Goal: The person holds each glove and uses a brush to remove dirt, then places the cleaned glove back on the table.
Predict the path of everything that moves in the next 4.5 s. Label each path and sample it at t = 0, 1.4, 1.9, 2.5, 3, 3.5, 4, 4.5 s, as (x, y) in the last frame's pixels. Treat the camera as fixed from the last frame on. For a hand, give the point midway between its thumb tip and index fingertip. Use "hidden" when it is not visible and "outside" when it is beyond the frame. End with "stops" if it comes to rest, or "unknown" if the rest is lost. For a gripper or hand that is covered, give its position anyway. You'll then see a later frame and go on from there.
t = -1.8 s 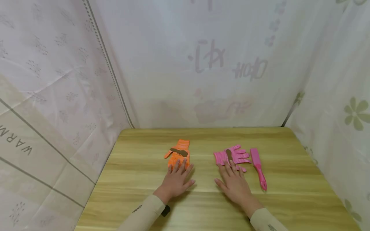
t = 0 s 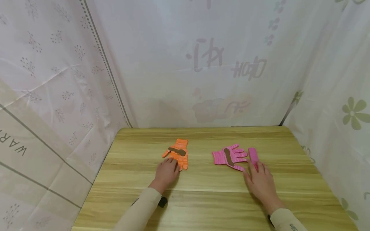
orange glove with brown dirt patch: (179, 154) (177, 156) (177, 158) (177, 161) (178, 164) (181, 169) (184, 172) (187, 175)
pink brush: (256, 164) (255, 164) (255, 165) (255, 164) (251, 162) (249, 160) (249, 158) (244, 161)
left hand: (185, 165) (182, 168) (184, 172) (185, 176) (185, 180) (194, 186) (199, 181) (192, 170)
right hand: (252, 165) (263, 168) (265, 171) (265, 167) (259, 164) (257, 164) (257, 162) (253, 166)

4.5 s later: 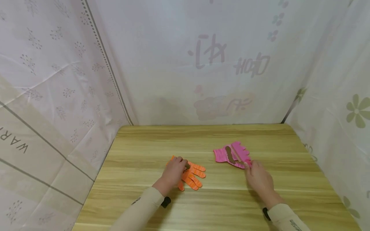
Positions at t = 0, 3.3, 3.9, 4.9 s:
orange glove with brown dirt patch: (188, 173) (190, 178) (191, 170) (198, 165)
pink brush: (245, 159) (236, 164) (233, 164) (222, 163)
left hand: (193, 168) (193, 167) (189, 160) (197, 160)
right hand: (254, 164) (245, 168) (240, 167) (230, 165)

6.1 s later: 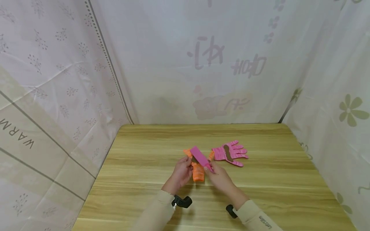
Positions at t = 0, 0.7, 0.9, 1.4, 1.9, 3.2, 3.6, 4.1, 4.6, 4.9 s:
orange glove with brown dirt patch: (198, 166) (199, 166) (199, 166) (198, 166) (197, 166) (191, 162) (194, 166) (194, 166) (191, 164) (190, 163)
left hand: (199, 156) (202, 156) (202, 157) (200, 156) (198, 156) (188, 155) (194, 156) (196, 156) (193, 153) (191, 152)

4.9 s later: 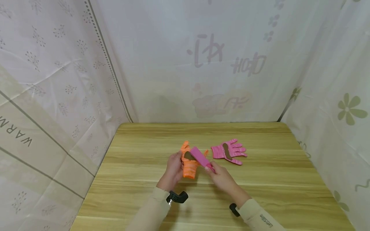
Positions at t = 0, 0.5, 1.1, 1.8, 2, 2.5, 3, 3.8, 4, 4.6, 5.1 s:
orange glove with brown dirt patch: (190, 161) (189, 160) (193, 162) (194, 167) (195, 167) (194, 167) (192, 165) (187, 161) (186, 161) (190, 163) (193, 167)
pink brush: (205, 162) (209, 164) (204, 160) (199, 159) (199, 159) (201, 161) (201, 162) (205, 163) (207, 164) (201, 159) (197, 160)
left hand: (191, 150) (190, 150) (195, 153) (200, 154) (200, 154) (199, 155) (194, 154) (188, 151) (189, 151) (192, 154) (197, 155)
right hand: (212, 168) (216, 168) (210, 162) (206, 165) (206, 166) (207, 165) (208, 167) (212, 169) (214, 170) (208, 163) (203, 163)

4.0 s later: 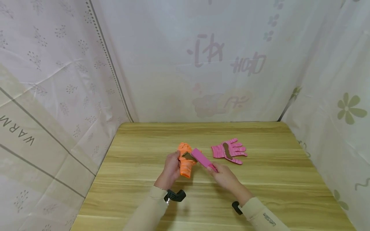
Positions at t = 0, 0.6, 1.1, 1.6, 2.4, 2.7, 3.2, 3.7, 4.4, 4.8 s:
orange glove with brown dirt patch: (187, 160) (191, 162) (193, 166) (191, 163) (188, 162) (191, 162) (192, 165) (192, 165) (187, 161) (184, 159)
pink brush: (207, 164) (202, 159) (198, 159) (201, 159) (206, 160) (205, 158) (196, 157) (197, 160) (199, 163) (202, 161)
left hand: (189, 150) (192, 153) (198, 154) (194, 152) (191, 151) (193, 151) (197, 153) (197, 153) (189, 150) (185, 148)
right hand: (214, 169) (208, 163) (203, 163) (207, 163) (213, 165) (211, 162) (203, 163) (203, 164) (206, 168) (209, 165)

